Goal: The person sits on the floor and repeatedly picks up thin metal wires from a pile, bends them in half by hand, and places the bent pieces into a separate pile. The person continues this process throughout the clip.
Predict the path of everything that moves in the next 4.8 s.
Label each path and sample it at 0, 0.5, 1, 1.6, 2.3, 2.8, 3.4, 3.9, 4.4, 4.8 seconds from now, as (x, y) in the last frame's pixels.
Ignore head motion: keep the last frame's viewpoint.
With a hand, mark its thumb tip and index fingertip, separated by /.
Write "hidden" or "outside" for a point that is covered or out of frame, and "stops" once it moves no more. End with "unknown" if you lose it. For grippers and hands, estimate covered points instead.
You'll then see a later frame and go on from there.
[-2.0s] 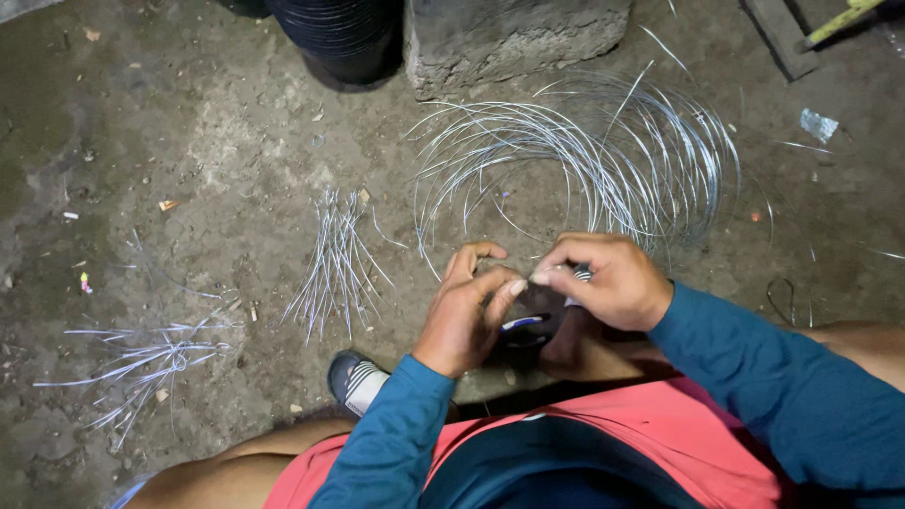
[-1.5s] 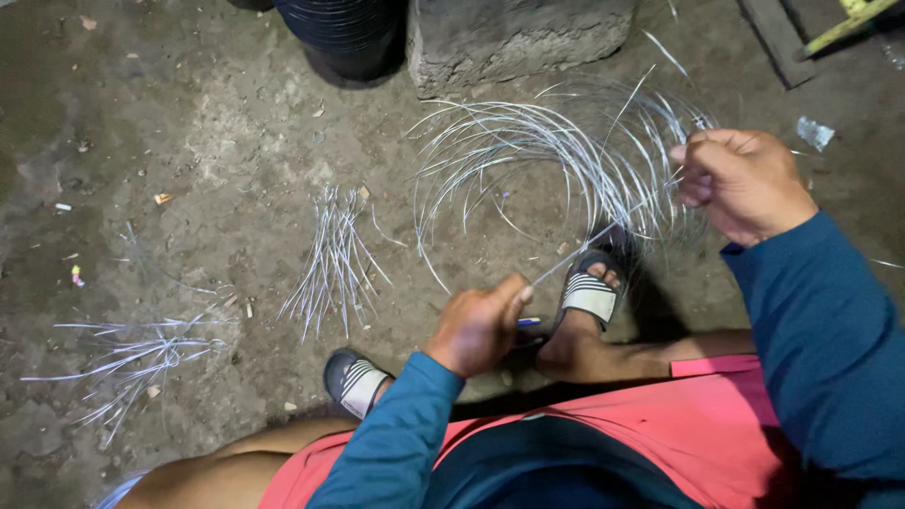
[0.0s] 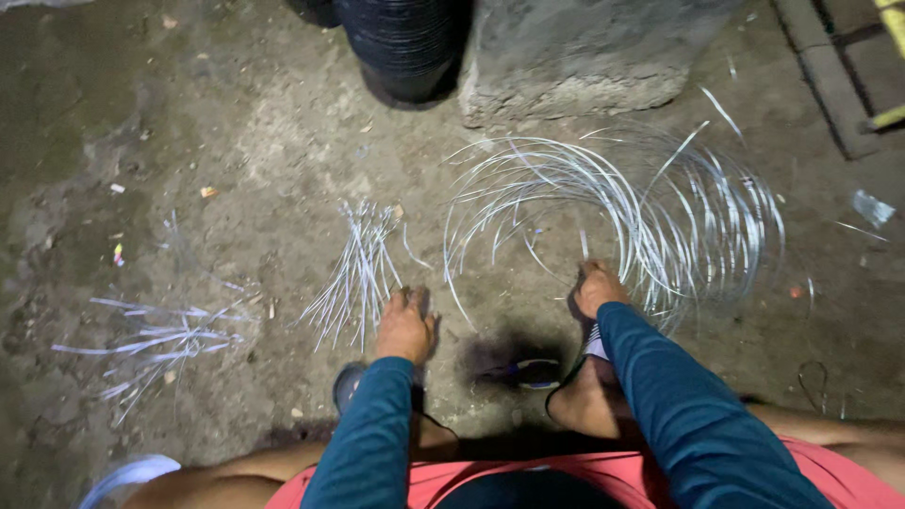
thin metal wire: (584, 243) (584, 252) (424, 331) (508, 245) (520, 452) (528, 282) (527, 299) (476, 352) (464, 335) (465, 317)
left hand: (434, 314)/(419, 284) (486, 292)/(480, 276) (310, 238)/(315, 225) (433, 256)/(447, 241) (455, 261)/(466, 245) (519, 300)/(519, 282) (523, 311)/(530, 305) (438, 264)/(452, 261) (392, 251)/(403, 249) (318, 252)/(336, 248)
right hand: (578, 283)/(583, 261) (577, 223)/(569, 218) (587, 287)/(588, 271) (571, 310)/(564, 284) (497, 374)/(484, 375) (542, 292)/(548, 263) (537, 306)/(537, 289) (483, 356)/(482, 331) (507, 344)/(506, 335) (573, 347)/(576, 333)

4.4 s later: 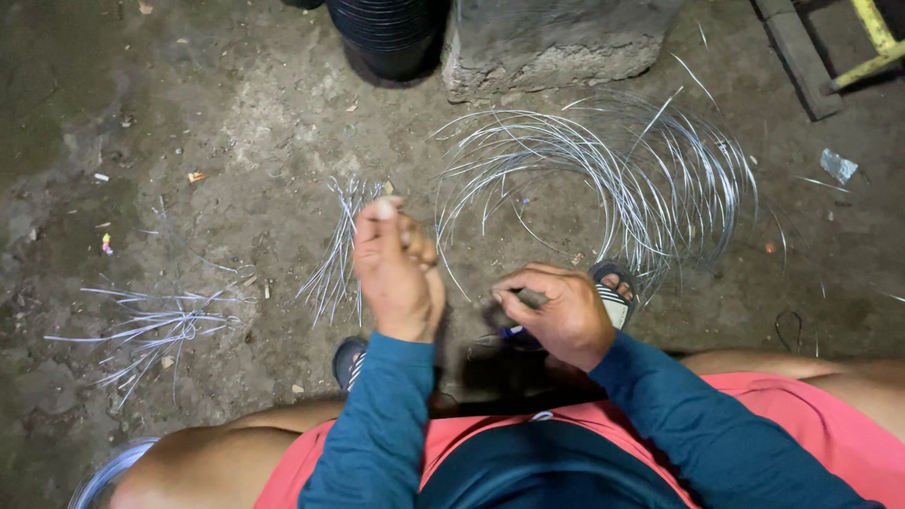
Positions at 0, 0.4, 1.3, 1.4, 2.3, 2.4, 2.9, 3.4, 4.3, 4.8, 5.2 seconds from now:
thin metal wire: (460, 290) (459, 264) (471, 246) (463, 235) (510, 263) (509, 264) (505, 261) (487, 284) (531, 226) (542, 307) (553, 285)
left hand: (384, 209)/(395, 207) (311, 207)/(329, 203) (321, 195)/(338, 186) (346, 205)/(331, 184) (540, 275)/(541, 271) (537, 272)/(540, 267) (529, 271)/(531, 267) (538, 284)/(530, 282) (547, 292)/(540, 288) (535, 300)/(533, 315) (550, 292)/(544, 288)
right hand: (501, 297)/(500, 289) (566, 289)/(568, 274) (572, 276)/(575, 275) (570, 268)/(572, 273) (556, 280)/(551, 284) (557, 279)/(548, 282) (556, 279)/(549, 285) (551, 286)/(551, 289) (561, 294)/(552, 299) (570, 357)/(555, 308) (564, 292)/(557, 297)

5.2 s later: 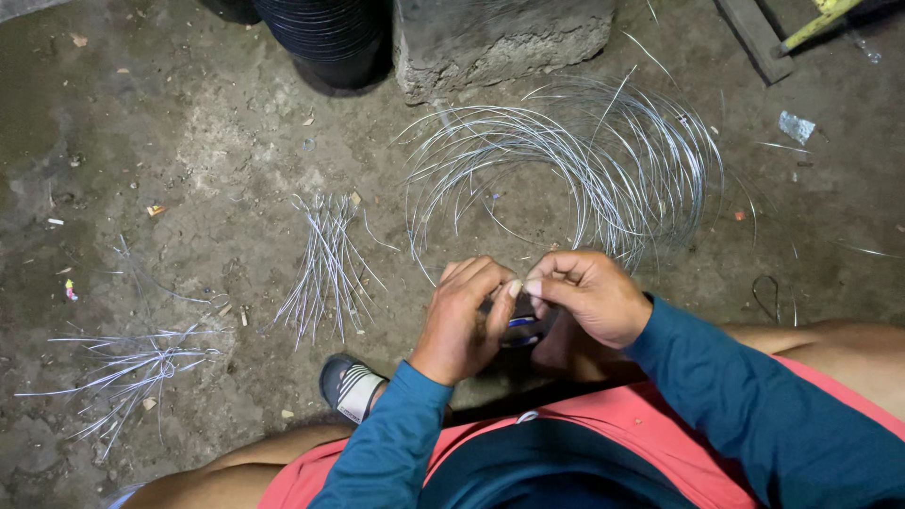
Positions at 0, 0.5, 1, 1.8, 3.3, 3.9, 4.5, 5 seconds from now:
thin metal wire: (520, 283) (516, 303) (516, 308) (586, 236) (346, 248) hidden hidden hidden
thin metal wire: hidden hidden hidden hidden hidden (543, 98) (484, 308) (552, 358)
left hand: (515, 291)/(509, 287) (514, 295)/(514, 311) (513, 307)/(516, 299) (510, 292)/(506, 294) (382, 280)/(351, 251) (438, 228)/(446, 215) (327, 233)/(335, 222) (454, 253)/(456, 233)
right hand: (533, 287)/(528, 293) (529, 308)/(527, 299) (544, 346)/(530, 313) (660, 150)/(666, 171) (620, 206)/(631, 193) (596, 163)/(580, 146) (627, 237)/(632, 215) (558, 236)/(548, 221)

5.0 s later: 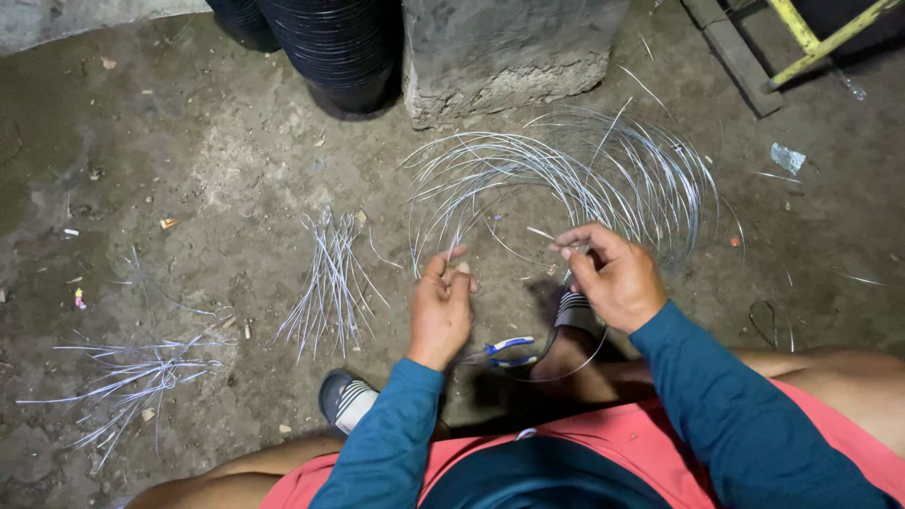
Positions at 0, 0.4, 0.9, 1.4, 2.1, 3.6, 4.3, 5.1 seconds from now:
thin metal wire: (559, 376) (564, 399) (580, 387) (489, 256) (489, 253) (464, 307) (455, 293) (470, 238)
left hand: (465, 270)/(467, 250) (428, 248)/(430, 234) (473, 267)/(484, 261) (428, 258)/(440, 249) (467, 259)/(473, 256) (411, 244)/(421, 245) (279, 254)/(300, 262) (428, 266)/(391, 255)
right hand: (567, 256)/(558, 242) (579, 250)/(567, 234) (564, 247)/(556, 236) (537, 278)/(518, 258) (509, 284)/(504, 261) (496, 314)/(496, 309) (582, 303)/(586, 291) (557, 277)/(556, 280)

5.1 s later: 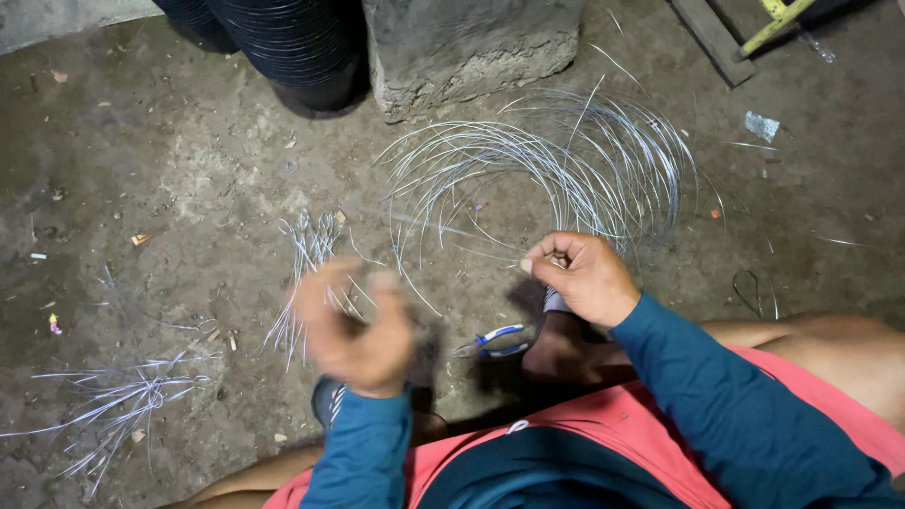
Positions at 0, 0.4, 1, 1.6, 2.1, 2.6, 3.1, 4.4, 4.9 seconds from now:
thin metal wire: (438, 233) (442, 243) (489, 280) (495, 288) (499, 310) (503, 296) (491, 319) (502, 340) (497, 301)
left hand: (386, 270)/(345, 263) (495, 293)/(481, 271) (480, 282)/(485, 274) (489, 290)/(489, 287) (494, 304)/(499, 316) (500, 297)/(492, 298) (491, 310)/(493, 322) (495, 343)/(499, 354) (486, 310)/(489, 296)
right hand: (528, 265)/(529, 268) (517, 277)/(519, 279) (514, 281)/(503, 284) (509, 288)/(509, 294) (519, 333)/(512, 312) (521, 296)/(512, 305) (518, 341)/(506, 311) (537, 366)/(510, 344) (517, 298)/(521, 295)

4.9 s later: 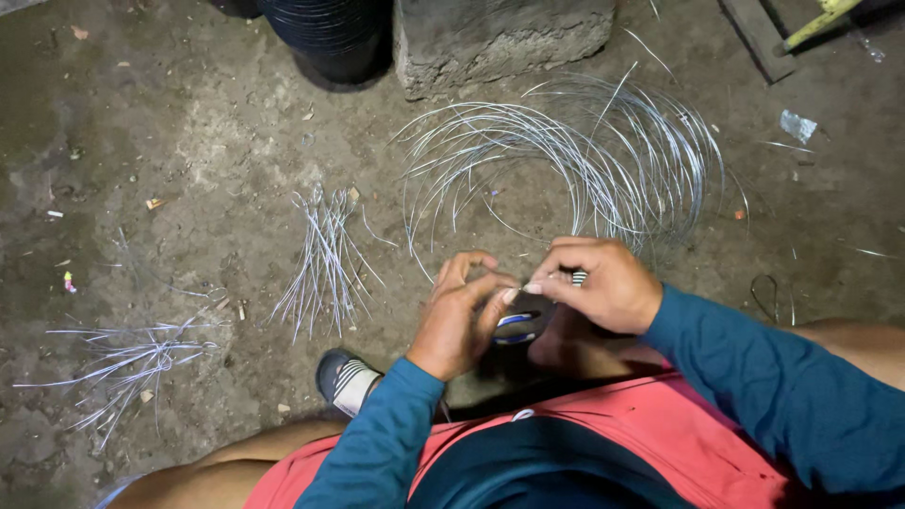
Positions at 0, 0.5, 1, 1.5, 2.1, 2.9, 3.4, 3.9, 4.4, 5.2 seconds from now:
thin metal wire: (520, 288) (588, 241) (553, 234) (323, 257) hidden hidden hidden hidden hidden hidden
thin metal wire: (502, 223) (502, 223) (502, 223) (502, 223) (453, 235) (404, 266) (454, 228) (490, 350) (568, 379) (478, 304)
left hand: (508, 297)/(512, 284) (509, 306)/(508, 300) (480, 284)/(481, 275) (321, 273)/(319, 268) (411, 264)/(403, 257) (291, 226)/(299, 210) (199, 239)/(204, 227) (360, 239)/(372, 224) (444, 235)/(458, 223) (462, 235)/(469, 221)
right hand: (541, 287)/(545, 285) (658, 165)/(676, 188) (618, 163)/(618, 175) (539, 271)/(534, 251) (502, 247)/(498, 235) (457, 310)/(452, 299) (577, 233)/(582, 229) (580, 335)/(584, 322) (561, 270)/(544, 255) (495, 317)/(481, 300)

